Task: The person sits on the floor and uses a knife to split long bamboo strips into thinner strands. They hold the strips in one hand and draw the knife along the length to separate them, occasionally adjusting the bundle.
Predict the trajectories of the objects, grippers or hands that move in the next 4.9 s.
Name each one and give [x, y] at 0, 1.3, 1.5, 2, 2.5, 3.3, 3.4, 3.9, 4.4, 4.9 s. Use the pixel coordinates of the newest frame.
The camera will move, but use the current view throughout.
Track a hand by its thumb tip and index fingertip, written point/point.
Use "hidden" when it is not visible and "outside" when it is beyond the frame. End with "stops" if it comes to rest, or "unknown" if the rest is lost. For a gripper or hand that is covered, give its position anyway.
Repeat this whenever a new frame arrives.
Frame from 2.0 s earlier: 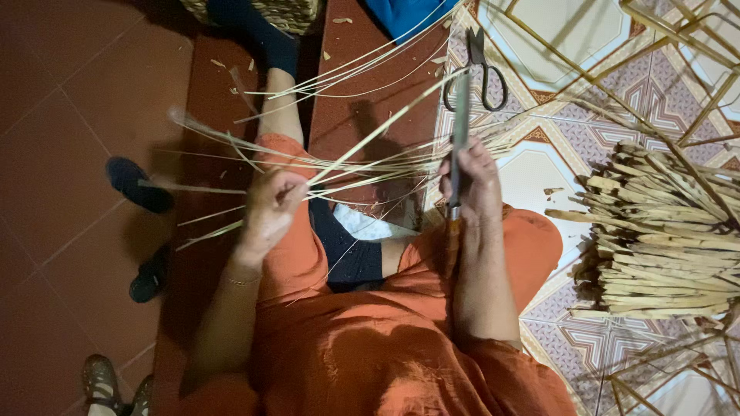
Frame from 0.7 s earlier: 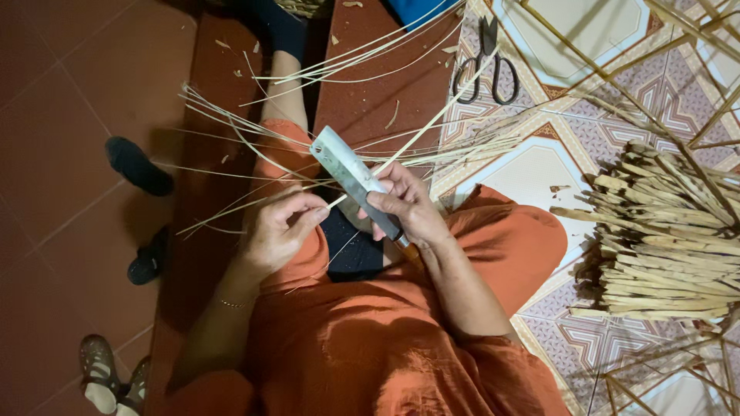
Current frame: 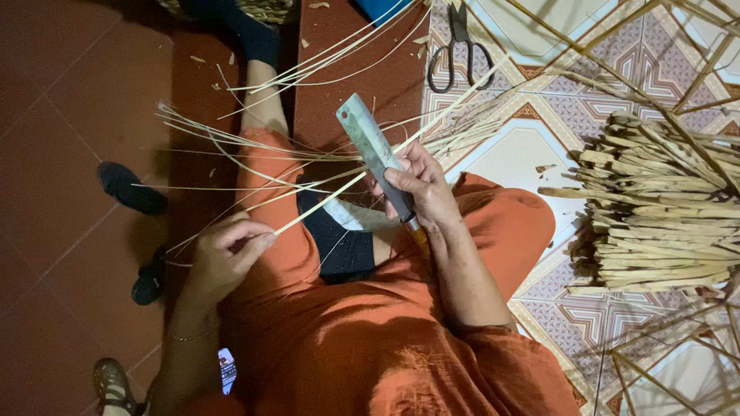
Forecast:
cleaver knife with wooden handle: [386, 173] [377, 182] [385, 174] [407, 166] [436, 195] [401, 186] [392, 192] [408, 204] [397, 202] [396, 207]
long bamboo strip: [312, 209] [317, 211] [302, 222] [265, 232] [249, 212] [229, 216] [280, 195] [185, 222] [215, 208] [151, 174]
left hand: [270, 236]/[271, 236] [314, 219]/[316, 217] [297, 227]/[301, 226] [258, 237]/[260, 234] [245, 219]/[247, 212] [267, 196]/[269, 188] [304, 195]/[303, 180] [347, 170]/[345, 164] [343, 180]/[344, 173] [345, 200]/[342, 194]
right hand: [388, 174]/[395, 162] [379, 178]/[382, 168] [386, 172]/[390, 162] [407, 159]/[413, 148] [443, 143]/[434, 121] [401, 172]/[388, 140] [390, 178]/[377, 147] [421, 196]/[396, 157] [423, 182]/[371, 230] [419, 202]/[371, 204]

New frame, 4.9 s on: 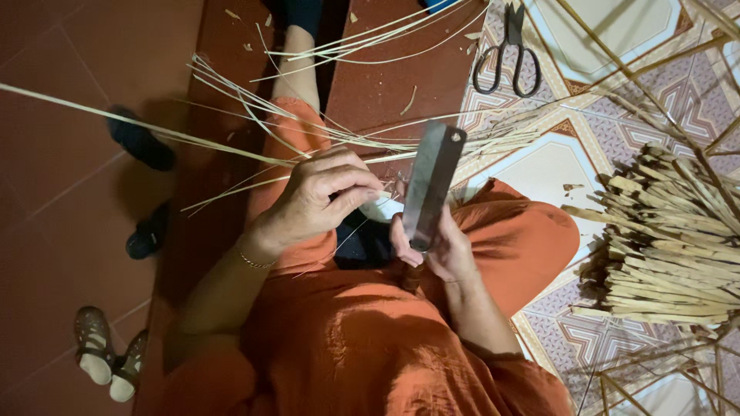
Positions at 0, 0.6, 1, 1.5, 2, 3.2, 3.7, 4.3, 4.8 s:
cleaver knife with wooden handle: [424, 208] [416, 221] [421, 220] [419, 229] [417, 231] [423, 213] [413, 210] [421, 201] [414, 198]
long bamboo strip: [179, 136] [199, 142] [204, 147] [209, 135] [210, 132] [210, 181] [209, 184] [215, 185] [215, 194]
left hand: [376, 195]/[376, 188] [383, 208]/[380, 199] [388, 212]/[387, 201] [386, 216]/[387, 207] [388, 218]/[389, 211] [379, 205]/[373, 203] [378, 207]/[374, 204] [379, 200]/[376, 194] [383, 205]/[381, 202]
right hand: [450, 207]/[397, 201] [444, 227]/[395, 249] [449, 233]/[389, 226] [448, 237]/[392, 232] [443, 244]/[397, 235] [449, 220]/[381, 219] [435, 220]/[379, 212] [444, 211]/[384, 194] [438, 216]/[382, 213]

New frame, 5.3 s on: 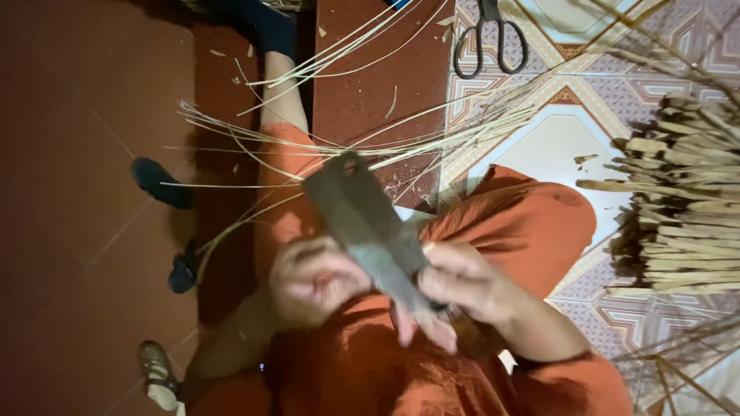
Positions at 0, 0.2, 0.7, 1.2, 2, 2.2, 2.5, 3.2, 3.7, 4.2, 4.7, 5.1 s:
cleaver knife with wooden handle: [379, 240] [369, 332] [412, 296] [451, 263] [484, 96] [505, 117] [387, 183] [393, 172] [412, 126] [439, 103] [390, 117] [388, 124]
long bamboo strip: [249, 222] [288, 254] [321, 280] [384, 344] [344, 210] [331, 203] [361, 210] [326, 205] [346, 164] [363, 147] [391, 164] [397, 184]
left hand: [364, 283]/[360, 281] [360, 358]/[359, 352] [370, 404]/[378, 392] [360, 330]/[344, 318] [335, 214]/[304, 227] [326, 206]/[304, 221] [351, 212]/[336, 218] [303, 218]/[296, 215] [340, 164]/[320, 174] [339, 142]/[312, 151] [364, 136]/[338, 145] [368, 135]/[344, 145]
right hand: [429, 277]/[387, 277] [445, 362]/[442, 376] [474, 381]/[457, 387] [491, 316]/[463, 311] [479, 110]/[473, 107] [494, 148]/[474, 137] [396, 212]/[383, 216] [391, 198]/[385, 199] [404, 141]/[401, 143] [432, 104]/[429, 111] [385, 140]/[374, 135] [383, 141]/[376, 139]

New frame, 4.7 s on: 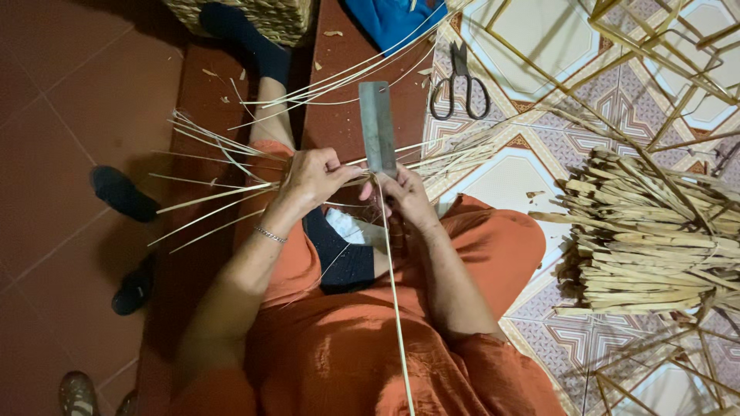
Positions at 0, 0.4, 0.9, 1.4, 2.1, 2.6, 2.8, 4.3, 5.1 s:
cleaver knife with wooden handle: [383, 156] [380, 161] [387, 155] [412, 161] [382, 164] [372, 157] [368, 161] [367, 182] [376, 180]
long bamboo strip: [380, 196] [385, 215] [383, 223] [380, 223] [405, 190] [385, 193] [378, 196] [370, 212] [346, 225]
left hand: [358, 171]/[333, 177] [361, 170]/[338, 177] [354, 163]/[324, 173] [355, 165]/[330, 171] [341, 148]/[330, 152] [385, 190]/[374, 180] [376, 182]/[377, 181] [358, 204]/[359, 199] [348, 226]/[346, 225]
right hand: [377, 175]/[367, 170] [375, 175]/[368, 174] [381, 156]/[378, 158] [403, 148]/[398, 151] [374, 174]/[370, 169] [385, 168]/[379, 134] [374, 180]/[383, 134] [379, 193]/[377, 175] [389, 190]/[391, 176]

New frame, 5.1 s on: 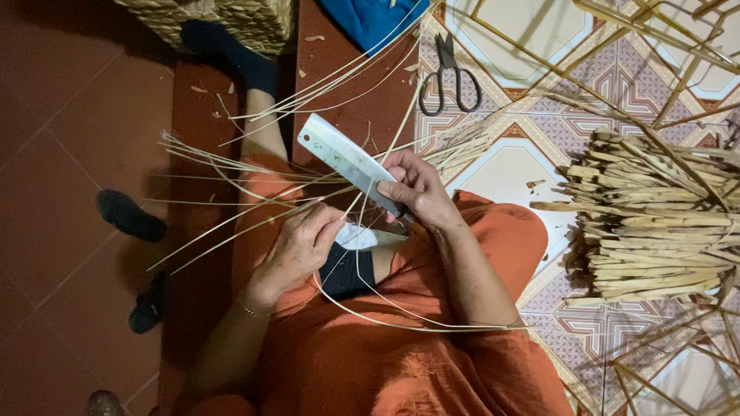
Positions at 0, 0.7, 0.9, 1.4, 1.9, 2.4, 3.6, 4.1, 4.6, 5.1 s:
cleaver knife with wooden handle: [368, 176] [434, 134] [477, 167] [525, 137] [424, 169] [341, 184] [315, 194] [322, 181] [356, 157] [364, 151]
long bamboo strip: [340, 222] [320, 243] [310, 248] [262, 169] [247, 165] [300, 166] [316, 185] [305, 199] [301, 197] [303, 193]
left hand: [342, 222]/[340, 221] [326, 243]/[324, 241] [319, 228]/[322, 223] [235, 162]/[230, 156] [205, 169]/[208, 167] [253, 175]/[262, 168] [303, 192]/[304, 190] [293, 211]/[294, 204] [251, 230]/[253, 223] [284, 210]/[289, 202]
right hand: [381, 185]/[382, 171] [440, 143]/[443, 131] [496, 115]/[489, 123] [545, 128]/[511, 107] [431, 146]/[417, 138] [348, 186]/[332, 151] [328, 199]/[326, 185] [339, 187]/[339, 177] [369, 166]/[371, 155] [369, 159]/[375, 148]

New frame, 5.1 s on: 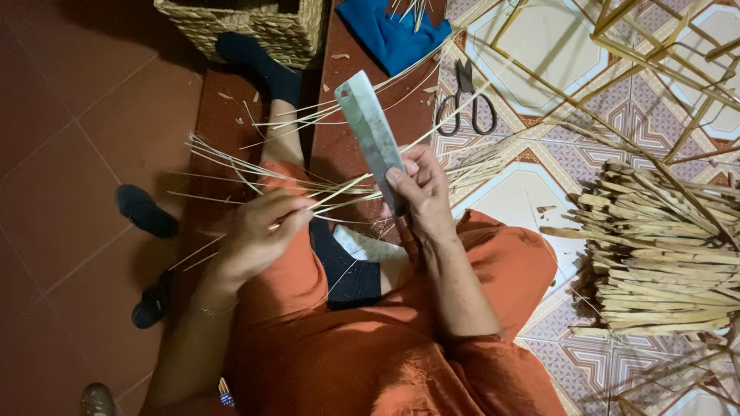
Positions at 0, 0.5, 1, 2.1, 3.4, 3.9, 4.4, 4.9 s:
cleaver knife with wooden handle: [385, 162] [356, 179] [378, 164] [359, 174] [362, 179] [352, 175] [359, 181] [362, 183]
long bamboo strip: [324, 200] [324, 200] [327, 191] [313, 207] [306, 205] [333, 197] stops
left hand: [307, 213]/[312, 206] [306, 208]/[307, 205] [263, 224]/[266, 219] [307, 214]/[311, 204] [301, 214]/[303, 203] [459, 212]/[482, 194] [507, 223]/[513, 222] [296, 104]/[300, 100]
right hand: [390, 170]/[396, 160] [370, 188]/[371, 175] [391, 175]/[395, 163] [376, 182]/[378, 173] [371, 182]/[361, 155] [359, 174]/[352, 166] [363, 178]/[358, 170] [365, 178]/[359, 170]

